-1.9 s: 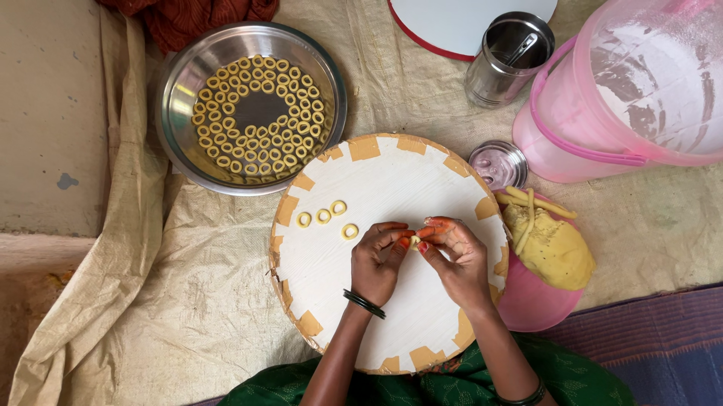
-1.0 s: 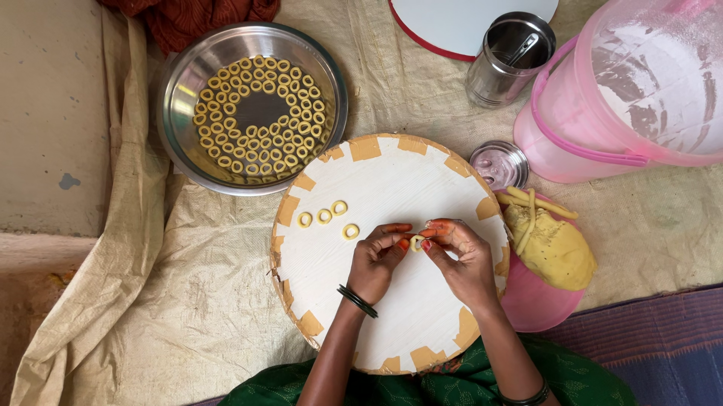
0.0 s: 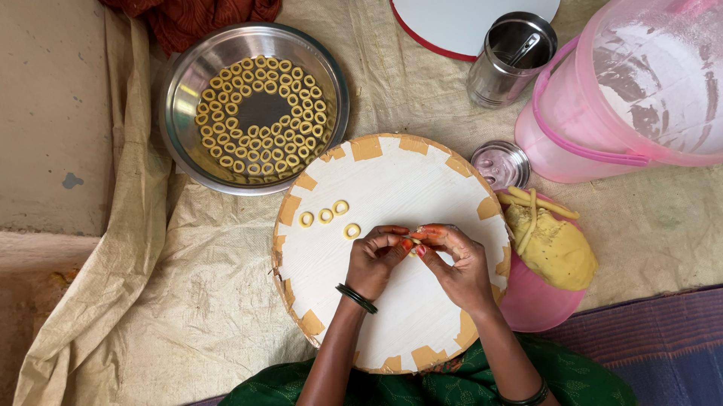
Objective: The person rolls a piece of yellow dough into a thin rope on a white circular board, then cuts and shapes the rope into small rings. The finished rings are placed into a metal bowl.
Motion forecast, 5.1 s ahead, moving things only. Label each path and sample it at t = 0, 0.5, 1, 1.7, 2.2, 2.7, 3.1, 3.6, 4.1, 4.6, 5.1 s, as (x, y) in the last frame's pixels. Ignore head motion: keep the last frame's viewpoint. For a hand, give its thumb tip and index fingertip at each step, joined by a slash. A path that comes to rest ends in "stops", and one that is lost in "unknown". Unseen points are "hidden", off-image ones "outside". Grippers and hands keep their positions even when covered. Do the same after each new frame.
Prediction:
yellow dough ring: (415, 244) (416, 238) (419, 239) (416, 243) (414, 243) (415, 247) (425, 256) (365, 262) (262, 153) (257, 117) (255, 125)
left hand: (409, 246)/(413, 246) (412, 246)/(412, 238) (416, 251)/(418, 238) (411, 253)/(414, 247) (408, 248)/(415, 246) (413, 250)/(416, 244) (328, 227)/(330, 204) (244, 218)/(249, 205) (237, 212)/(245, 193) (246, 204)/(254, 187) (253, 200)/(260, 184)
right hand: (420, 250)/(421, 232) (424, 245)/(427, 227) (425, 243)/(429, 226) (424, 248)/(426, 230) (424, 249)/(423, 230) (426, 247)/(427, 231) (447, 249)/(451, 227) (395, 253)/(397, 233) (296, 151)/(294, 129) (283, 117)/(273, 110) (282, 120)/(274, 111)

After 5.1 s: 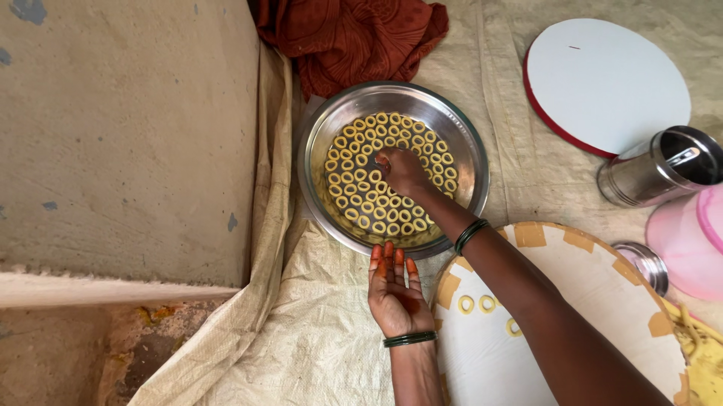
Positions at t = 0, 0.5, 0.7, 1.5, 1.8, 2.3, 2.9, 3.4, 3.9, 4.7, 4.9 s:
yellow dough ring: (465, 303) (465, 303) (467, 309) (410, 207) (389, 169) (371, 168) stops
yellow dough ring: (487, 303) (487, 303) (487, 303) (487, 303) (487, 303) (487, 303) (487, 303) (487, 303) (483, 312) (388, 167) (386, 157)
right hand: (384, 171)/(377, 160) (436, 235)/(434, 227) (459, 297)/(454, 285) (413, 207)/(409, 197) (393, 167)/(389, 164) (390, 161)/(381, 152) (403, 163)/(397, 152) (476, 284)/(467, 274) (480, 311)/(474, 301) (394, 164)/(391, 155) (393, 159)/(389, 149)

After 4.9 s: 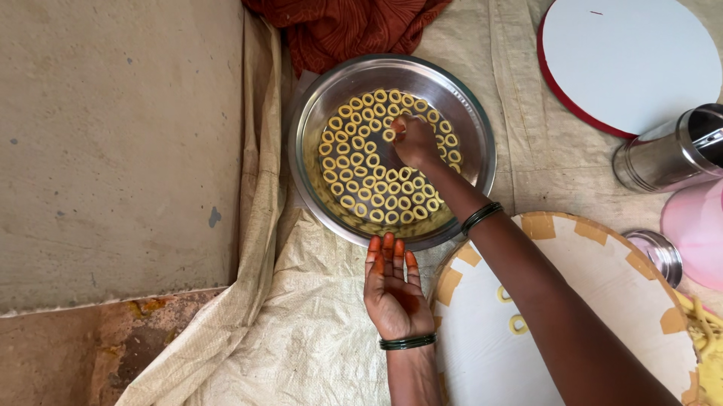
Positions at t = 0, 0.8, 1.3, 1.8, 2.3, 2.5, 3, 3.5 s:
yellow dough ring: (504, 293) (504, 293) (504, 293) (504, 293) (509, 291) (481, 236) (400, 138) (398, 137)
right hand: (396, 137)/(392, 126) (400, 139)/(385, 128) (399, 137)/(395, 124) (484, 239)/(475, 227) (515, 291)/(509, 284) (491, 237)/(489, 229) (412, 137)/(401, 133) (422, 140)/(409, 129)

